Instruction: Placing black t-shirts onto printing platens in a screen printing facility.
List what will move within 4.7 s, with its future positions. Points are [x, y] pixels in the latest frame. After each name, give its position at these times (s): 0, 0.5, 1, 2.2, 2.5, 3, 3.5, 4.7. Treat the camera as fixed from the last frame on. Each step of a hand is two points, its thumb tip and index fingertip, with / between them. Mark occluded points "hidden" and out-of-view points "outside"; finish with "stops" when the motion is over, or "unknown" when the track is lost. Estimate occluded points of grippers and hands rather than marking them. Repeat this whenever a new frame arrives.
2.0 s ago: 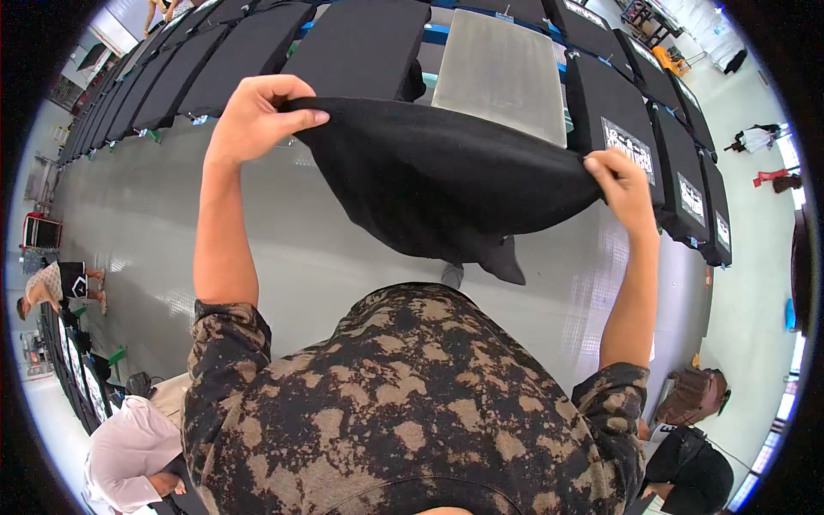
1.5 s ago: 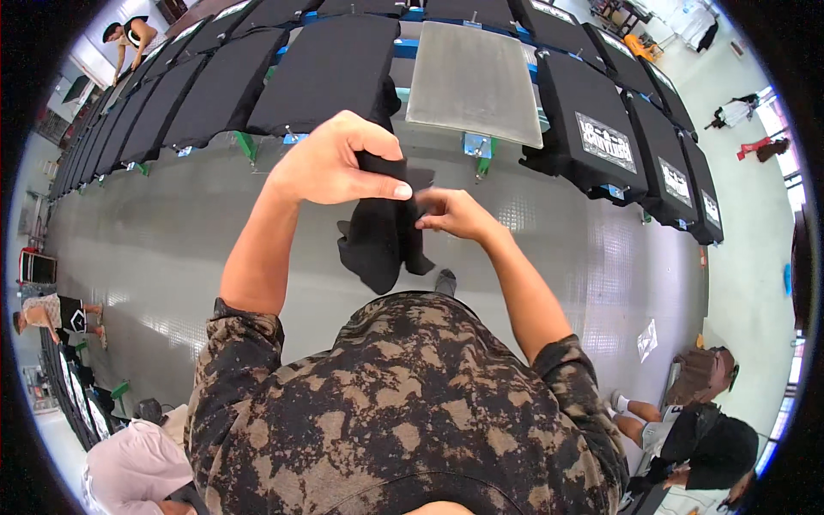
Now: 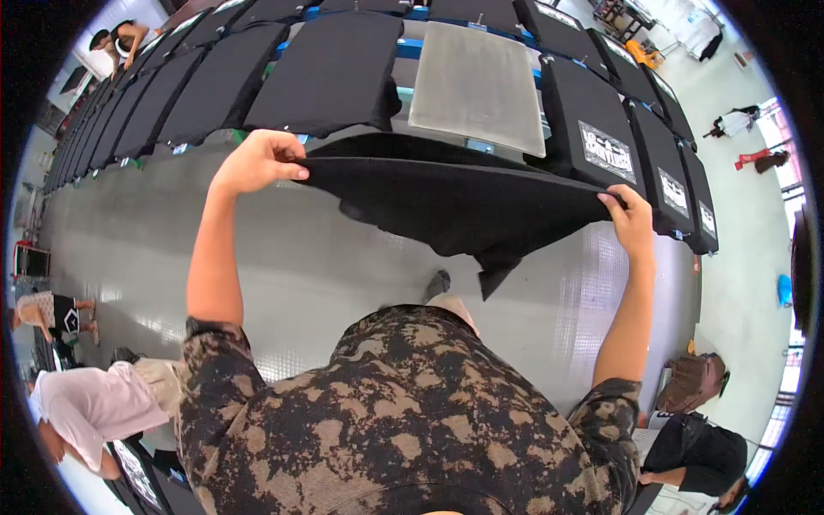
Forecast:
black t-shirt: [451, 203] [451, 220] [461, 178] [469, 93] [470, 91] [469, 108] [471, 102] [469, 100]
left hand: [305, 174]/[298, 162] [364, 182]/[363, 176] [379, 132]/[377, 133] [419, 27]/[418, 30] [413, 32]/[411, 30] [395, 143]/[389, 148] [382, 135]/[376, 140] [417, 26]/[413, 32]
right hand: [602, 192]/[608, 191] [561, 227]/[561, 223] [544, 174]/[544, 175] [536, 47]/[536, 47] [546, 71]/[550, 71] [537, 173]/[541, 174] [547, 164]/[548, 172] [532, 59]/[532, 64]

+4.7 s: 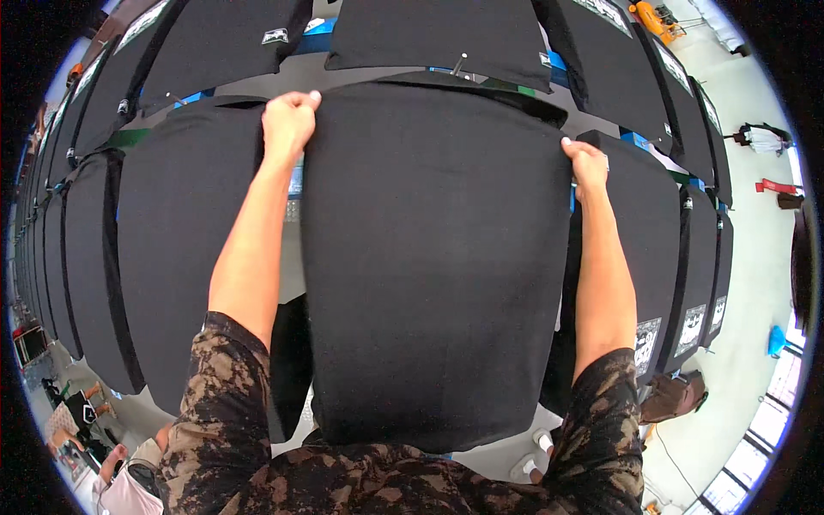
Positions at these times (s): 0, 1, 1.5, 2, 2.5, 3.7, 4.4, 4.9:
black t-shirt: [435, 257] [432, 285] [432, 303] [426, 296] [425, 279] [430, 288] [423, 297] [420, 280]
left hand: [317, 90]/[314, 99] [326, 398]/[317, 391] [318, 388]/[316, 392] [327, 399]/[326, 403] [333, 384]/[332, 382] [383, 402]/[377, 406] [434, 418]/[446, 400] [435, 395]/[446, 379]
right hand: [563, 132]/[560, 136] [523, 391]/[528, 381] [528, 373]/[526, 374] [533, 379]/[531, 372] [531, 369]/[529, 372] [483, 393]/[489, 391] [445, 401]/[448, 395] [449, 360]/[453, 354]

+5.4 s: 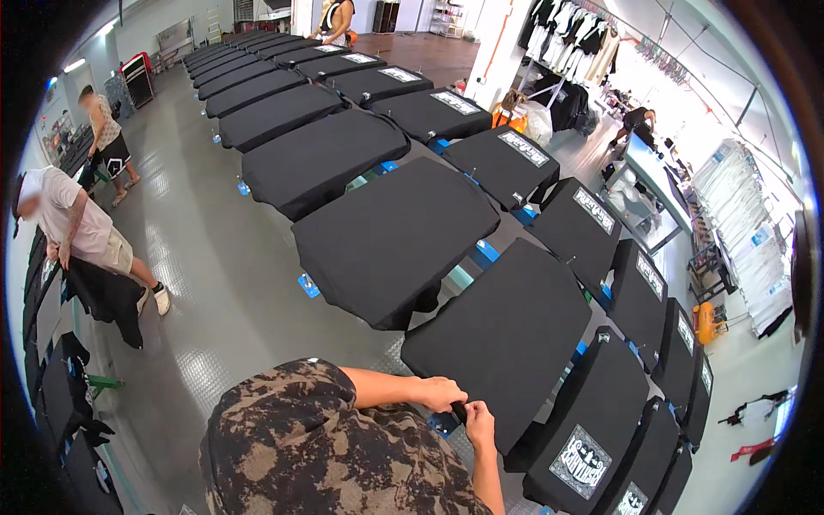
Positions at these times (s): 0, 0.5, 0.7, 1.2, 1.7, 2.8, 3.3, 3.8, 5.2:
left hand: [447, 411]/[459, 403] [436, 413]/[450, 408] [427, 418]/[446, 413] [437, 418]/[459, 407] [418, 406]/[432, 393] [400, 355]/[392, 350] [439, 334]/[429, 323] [443, 328]/[436, 316] [440, 350]/[446, 333]
right hand: [468, 405]/[470, 407] [454, 421]/[456, 416] [448, 431]/[446, 420] [461, 418]/[467, 407] [478, 434]/[496, 424] [507, 454]/[500, 459] [525, 418]/[519, 420] [532, 412]/[533, 412] [502, 418]/[517, 413]

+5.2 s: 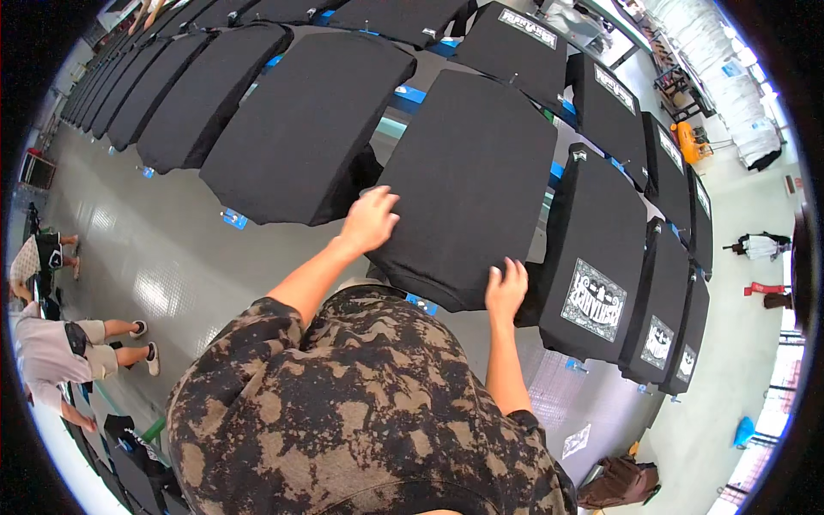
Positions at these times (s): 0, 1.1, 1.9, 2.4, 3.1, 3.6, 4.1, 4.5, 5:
black t-shirt: [466, 187] [462, 181] [465, 176] [480, 172] [461, 185] [464, 184] [485, 179] [463, 154] [460, 181]
left hand: [394, 219]/[394, 199] [408, 285]/[419, 278] [468, 203]/[475, 178] [502, 118]/[495, 98] [388, 246]/[373, 215] [469, 230]/[464, 197] [526, 117]/[512, 96] [561, 166]/[559, 144] [501, 166]/[488, 140]
right hand: [493, 271]/[507, 262] [428, 286]/[429, 281] [489, 211]/[510, 198] [508, 208]/[527, 197] [474, 294]/[489, 274] [473, 278]/[488, 260] [472, 259]/[492, 238] [476, 263]/[495, 238] [469, 252]/[491, 225]

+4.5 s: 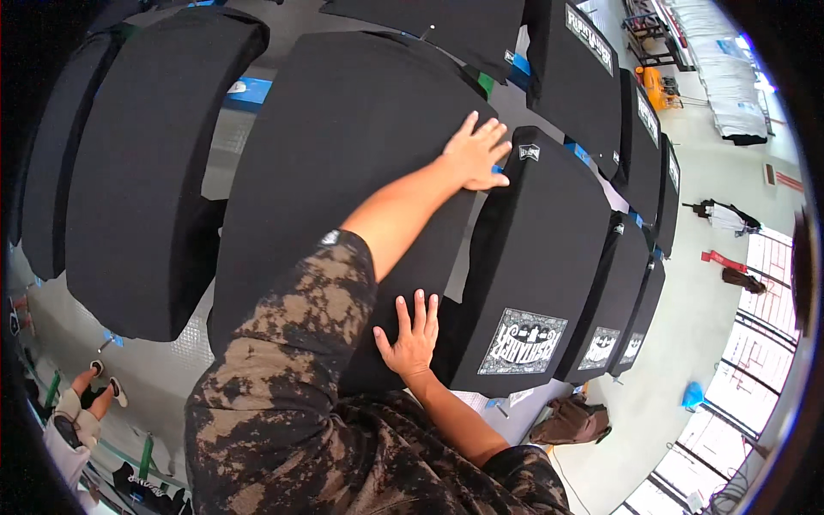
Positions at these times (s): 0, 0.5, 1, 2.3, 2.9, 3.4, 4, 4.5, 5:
black t-shirt: [348, 180] [349, 236] [364, 256] stops
black t-shirt with white print: [538, 264] [538, 264] [515, 274] [498, 421] [368, 466] [429, 477] [405, 483] [416, 487] [427, 501]
left hand: [503, 176]/[504, 137] [407, 197]/[385, 156] [340, 319]/[301, 298] [445, 512]/[435, 514] outside outside/[414, 511] outside outside outside
right hand: [377, 328]/[400, 297] [367, 316]/[394, 280] [565, 338]/[565, 333] [511, 404]/[499, 408] [502, 421]/[490, 419] outside [444, 504]/[450, 497] [465, 511]/[465, 510] outside

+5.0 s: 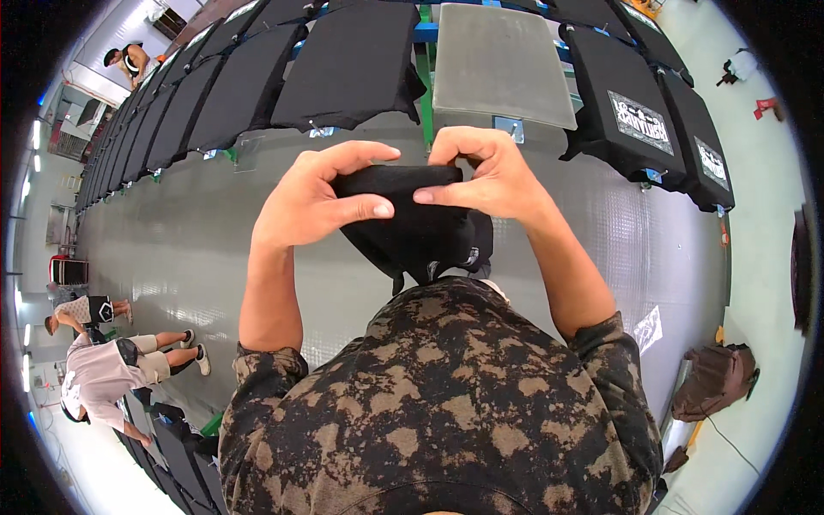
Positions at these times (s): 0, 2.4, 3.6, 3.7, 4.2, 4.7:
black t-shirt with white print: [415, 221] [445, 244] [393, 224] [384, 207] [391, 138] [470, 109]
right hand: [425, 206]/[426, 175] [453, 208]/[477, 204] [412, 208]/[424, 193] [417, 215]/[421, 197] [573, 157]/[588, 148] [683, 119]/[695, 117]

